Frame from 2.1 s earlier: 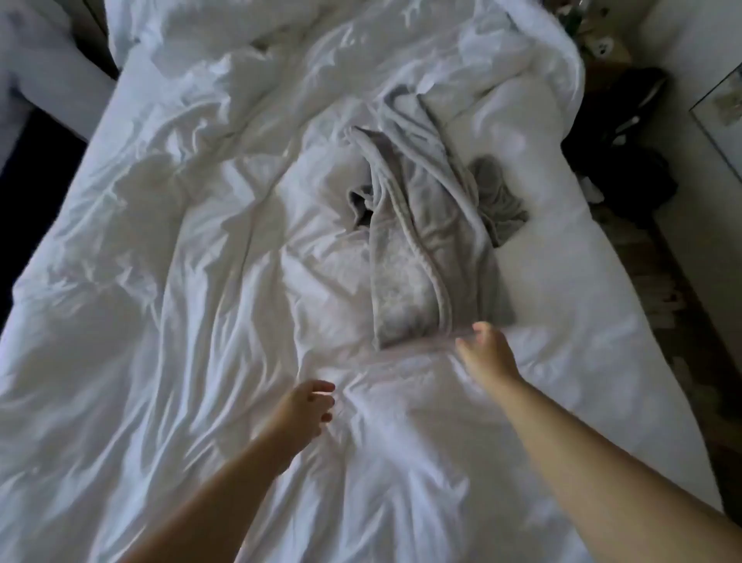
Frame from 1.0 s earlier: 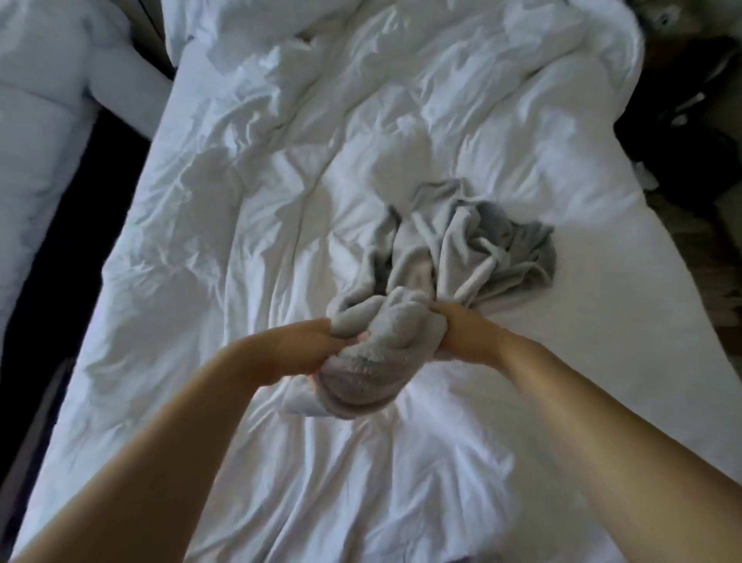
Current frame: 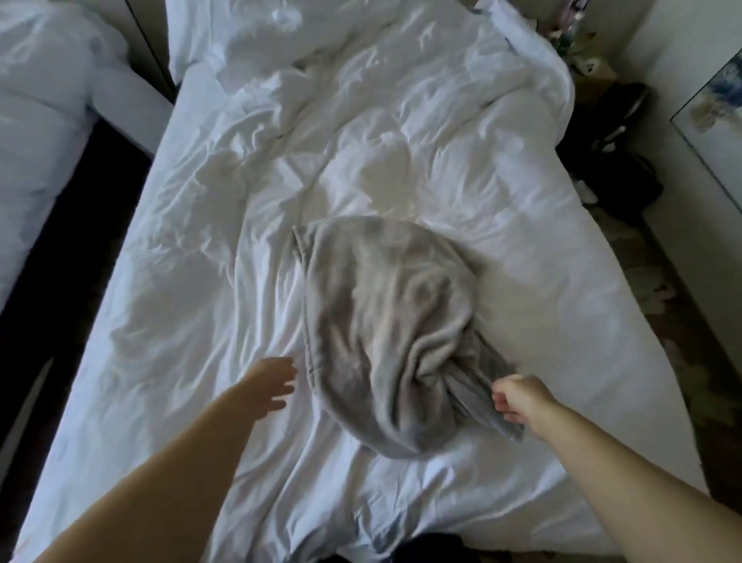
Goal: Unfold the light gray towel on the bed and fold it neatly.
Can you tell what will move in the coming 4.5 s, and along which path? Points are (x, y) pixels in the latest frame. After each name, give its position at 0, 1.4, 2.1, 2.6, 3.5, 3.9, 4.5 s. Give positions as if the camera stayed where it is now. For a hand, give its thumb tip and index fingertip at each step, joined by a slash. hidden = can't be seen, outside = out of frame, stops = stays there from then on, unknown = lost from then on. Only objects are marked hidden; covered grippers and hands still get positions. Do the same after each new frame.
light gray towel: (392, 331) (398, 268) (423, 267) (401, 299) (413, 264) (430, 267) (432, 278)
left hand: (289, 368)/(297, 365) (255, 177)/(317, 177) (390, 221)/(403, 227) (353, 375)/(349, 389) (300, 222)/(304, 212) (300, 183)/(295, 174) (431, 176)/(422, 157)
right hand: (495, 390)/(490, 394) (429, 215)/(409, 222) (396, 311)/(383, 301) (435, 299)/(429, 300) (479, 188)/(468, 190) (532, 192)/(528, 181) (451, 277)/(417, 281)

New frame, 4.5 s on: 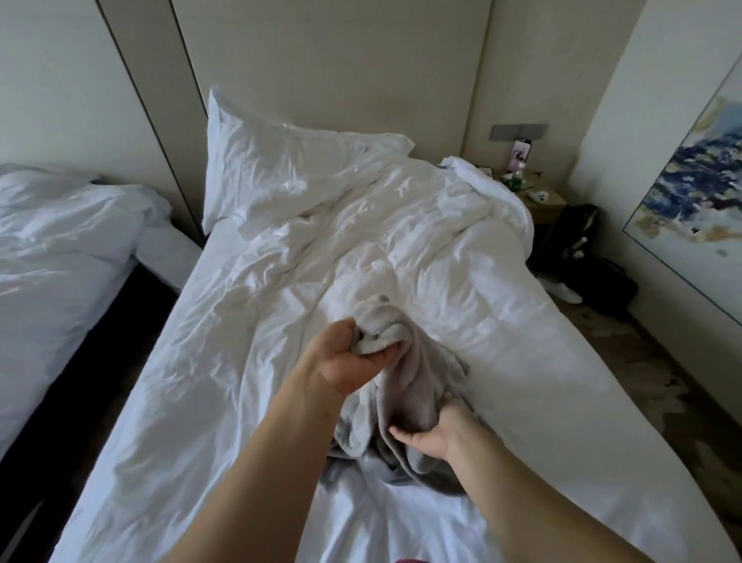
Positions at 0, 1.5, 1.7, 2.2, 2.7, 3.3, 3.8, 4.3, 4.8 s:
light gray towel: (406, 395) (384, 403) (377, 399) (397, 409) (394, 404) (377, 413) (404, 402) (400, 405) (394, 484)
left hand: (387, 318)/(379, 306) (375, 343)/(385, 340) (352, 339)/(362, 335) (389, 392)/(379, 384) (330, 360)/(343, 359) (187, 338)/(193, 333) (394, 343)/(394, 338) (349, 401)/(343, 407) (378, 476)/(369, 467)
right hand: (430, 390)/(402, 396) (406, 358)/(398, 342) (395, 373)/(390, 376) (382, 354)/(396, 363) (453, 358)/(466, 368) (472, 420)/(484, 417) (417, 384)/(393, 353) (503, 371)/(504, 366) (406, 469)/(411, 479)

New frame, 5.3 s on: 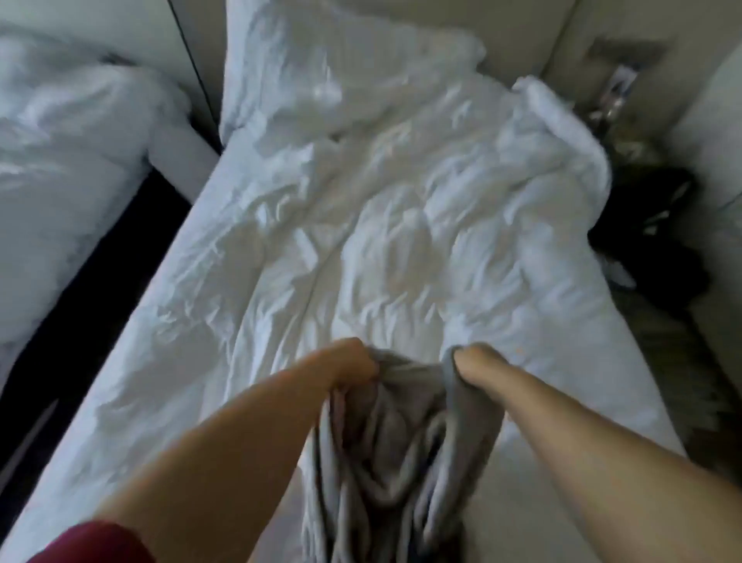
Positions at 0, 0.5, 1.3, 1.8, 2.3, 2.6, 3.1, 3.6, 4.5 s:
light gray towel: (400, 453) hidden (425, 265) (431, 290) (528, 373) (476, 292) (461, 262) (463, 275) (421, 297)

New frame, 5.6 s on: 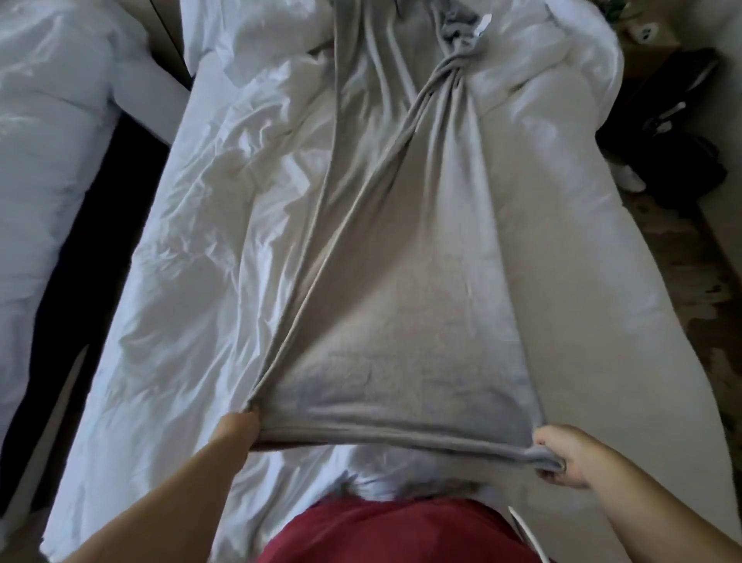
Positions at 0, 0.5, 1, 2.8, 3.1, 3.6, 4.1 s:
light gray towel: (406, 255) (449, 6) hidden (347, 550) (355, 430) (364, 354) (343, 354)
left hand: (257, 404)/(251, 426) outside unknown

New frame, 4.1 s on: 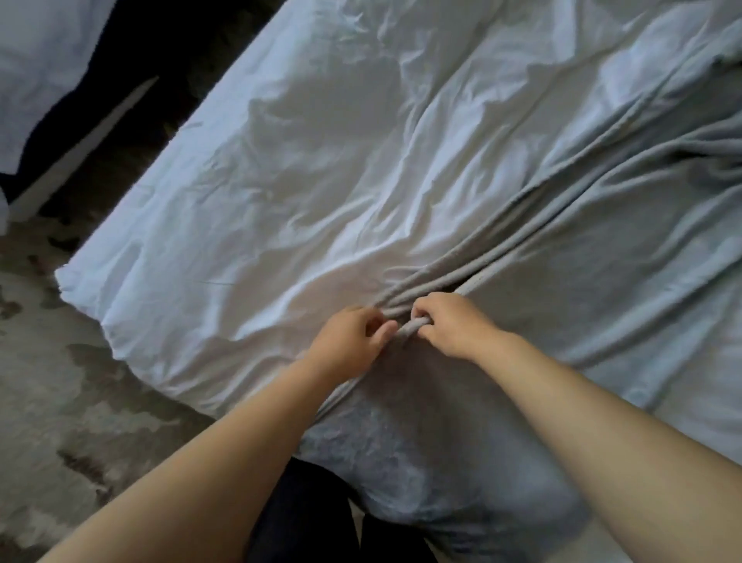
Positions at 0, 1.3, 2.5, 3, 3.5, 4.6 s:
light gray towel: (533, 313) (558, 315) (574, 331) (670, 437) (660, 484) (740, 490)
left hand: (390, 324)/(382, 329) (364, 337)/(355, 320) (483, 238)/(467, 245) (551, 282)/(515, 304) (525, 377)/(495, 381) (628, 230)/(595, 254)
right hand: (416, 328)/(414, 329) (468, 306)/(467, 294) (671, 378)/(653, 383) outside outside outside

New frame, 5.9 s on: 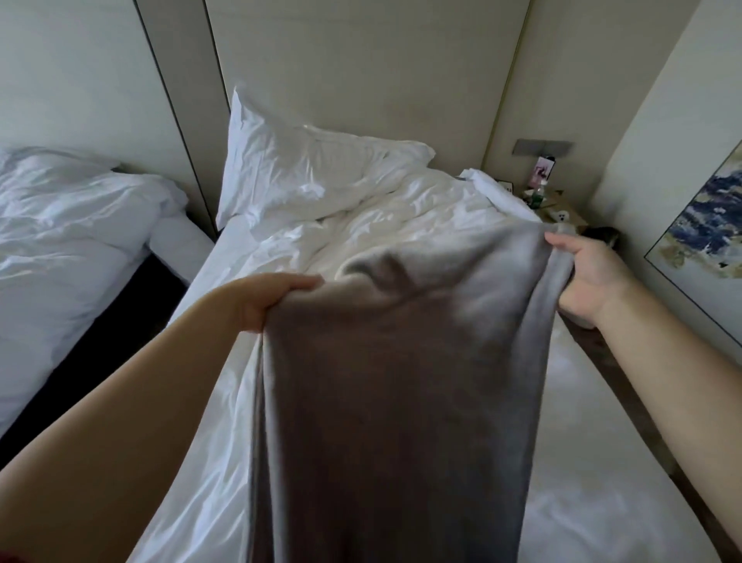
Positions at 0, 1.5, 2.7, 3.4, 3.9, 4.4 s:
light gray towel: (406, 389) (396, 520) (406, 510) (393, 517) (369, 522) (364, 495)
left hand: (326, 288)/(332, 290) (314, 456)/(313, 465) (357, 441)/(355, 442) (367, 386)/(398, 427) (395, 389)/(387, 418) (353, 354)/(361, 354)
right hand: (534, 243)/(517, 241) (460, 456)/(461, 453) (479, 454)/(489, 443) (382, 422)/(373, 405) (369, 418)/(358, 399) (361, 367)/(359, 367)

